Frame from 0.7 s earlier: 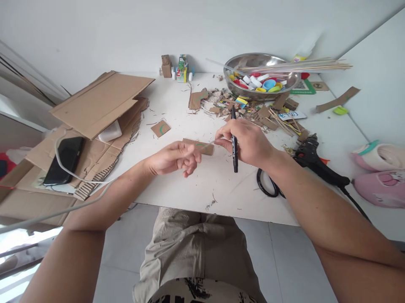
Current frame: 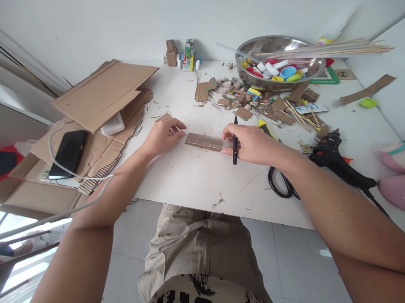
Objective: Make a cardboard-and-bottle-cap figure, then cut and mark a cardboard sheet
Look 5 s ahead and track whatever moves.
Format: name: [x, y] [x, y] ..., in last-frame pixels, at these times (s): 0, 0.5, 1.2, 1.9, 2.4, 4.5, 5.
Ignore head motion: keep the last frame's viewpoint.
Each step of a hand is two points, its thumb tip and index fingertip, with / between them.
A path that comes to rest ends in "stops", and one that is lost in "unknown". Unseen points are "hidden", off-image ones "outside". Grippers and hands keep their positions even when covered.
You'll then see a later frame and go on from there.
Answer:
black marker pen: [235, 141] [232, 145] [236, 142] [240, 144] [240, 143] hidden [246, 153]
short cardboard strip with green print: [204, 142] [204, 142] [204, 142] [203, 139] [184, 107] hidden [323, 119]
clear plastic ruler: [212, 142] [209, 142] [209, 142] [219, 143] [234, 150] [246, 158] [246, 158]
large notched cardboard sheet: [106, 93] [106, 93] [106, 93] [106, 93] [106, 93] hidden [160, 192]
left hand: [182, 133]/[184, 131] [187, 142]/[191, 132] [186, 141]/[188, 133] [187, 142]/[192, 126] [173, 120]/[166, 102] unknown
right hand: [219, 150]/[221, 142] [222, 150]/[219, 146] [223, 152]/[222, 145] [232, 152]/[235, 146] [225, 148]/[238, 140] unknown

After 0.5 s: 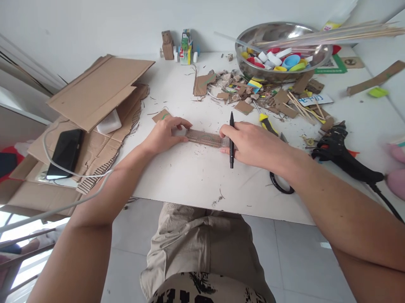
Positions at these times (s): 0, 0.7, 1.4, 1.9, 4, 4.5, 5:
black marker pen: [232, 141] [239, 138] [244, 141] [257, 145] hidden [266, 165] [259, 159]
short cardboard strip with green print: [204, 138] [204, 138] [202, 135] [181, 103] hidden [325, 110] [325, 110]
clear plastic ruler: [208, 138] [207, 138] [219, 139] [233, 146] [246, 154] stops
large notched cardboard sheet: [101, 89] [101, 89] [101, 89] [101, 89] hidden [161, 190] [168, 193]
left hand: [186, 138]/[190, 129] [185, 138]/[187, 129] [185, 139]/[191, 122] [171, 116]/[163, 97] unknown
right hand: [222, 146]/[218, 142] [222, 148]/[222, 141] [232, 148]/[235, 142] [224, 144]/[238, 135] unknown

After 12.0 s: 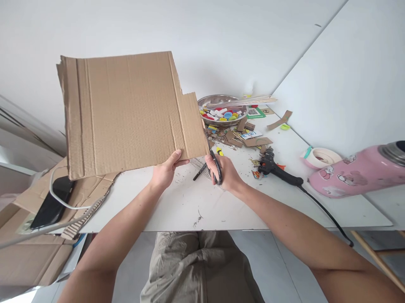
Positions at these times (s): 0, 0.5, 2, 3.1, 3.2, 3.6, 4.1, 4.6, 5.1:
black-handled scissors: [213, 157] [214, 155] [217, 156] [225, 147] [225, 148] [224, 147] [221, 149] [216, 155] [218, 176]
large notched cardboard sheet: [130, 115] [133, 116] [141, 107] [151, 113] [151, 113] [146, 113] [140, 118] [136, 115] [153, 110]
left hand: [181, 149]/[178, 149] [183, 151]/[180, 149] [185, 154]/[180, 142] [187, 155]/[185, 152] [187, 155]/[185, 152] [185, 152]/[183, 150] [180, 149]/[178, 150] [169, 142]/[166, 142] [169, 146]/[165, 147]
right hand: [201, 150]/[210, 169] [208, 149]/[211, 168] [208, 147]/[209, 169] [205, 152]/[212, 157] [205, 152]/[212, 156] [205, 154]/[211, 156] [204, 157]/[209, 159] [216, 148]/[212, 167] [220, 180]/[227, 185]

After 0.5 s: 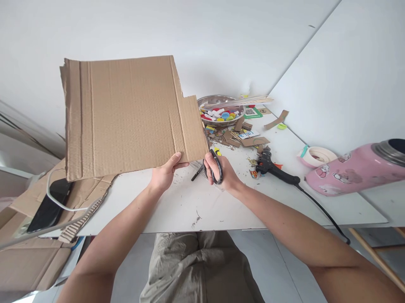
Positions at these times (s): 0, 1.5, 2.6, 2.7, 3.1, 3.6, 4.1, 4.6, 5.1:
black-handled scissors: [211, 156] [214, 156] [222, 147] [223, 148] [221, 147] [218, 149] [214, 155] [215, 176] [218, 177]
large notched cardboard sheet: [130, 117] [138, 108] [148, 114] [148, 114] [143, 115] [137, 120] [134, 116] [150, 111] [155, 111]
left hand: [181, 152]/[178, 150] [183, 154]/[178, 143] [185, 155]/[183, 152] [185, 156]/[183, 153] [183, 153]/[181, 151] [178, 149]/[176, 151] [167, 143]/[164, 143] [167, 147]/[163, 148] [169, 151]/[165, 143]
right hand: [205, 150]/[208, 168] [204, 147]/[206, 169] [203, 152]/[209, 157] [203, 152]/[209, 156] [202, 154]/[209, 156] [201, 157]/[207, 160] [212, 148]/[210, 167] [217, 180]/[225, 185] [212, 186]/[222, 186]

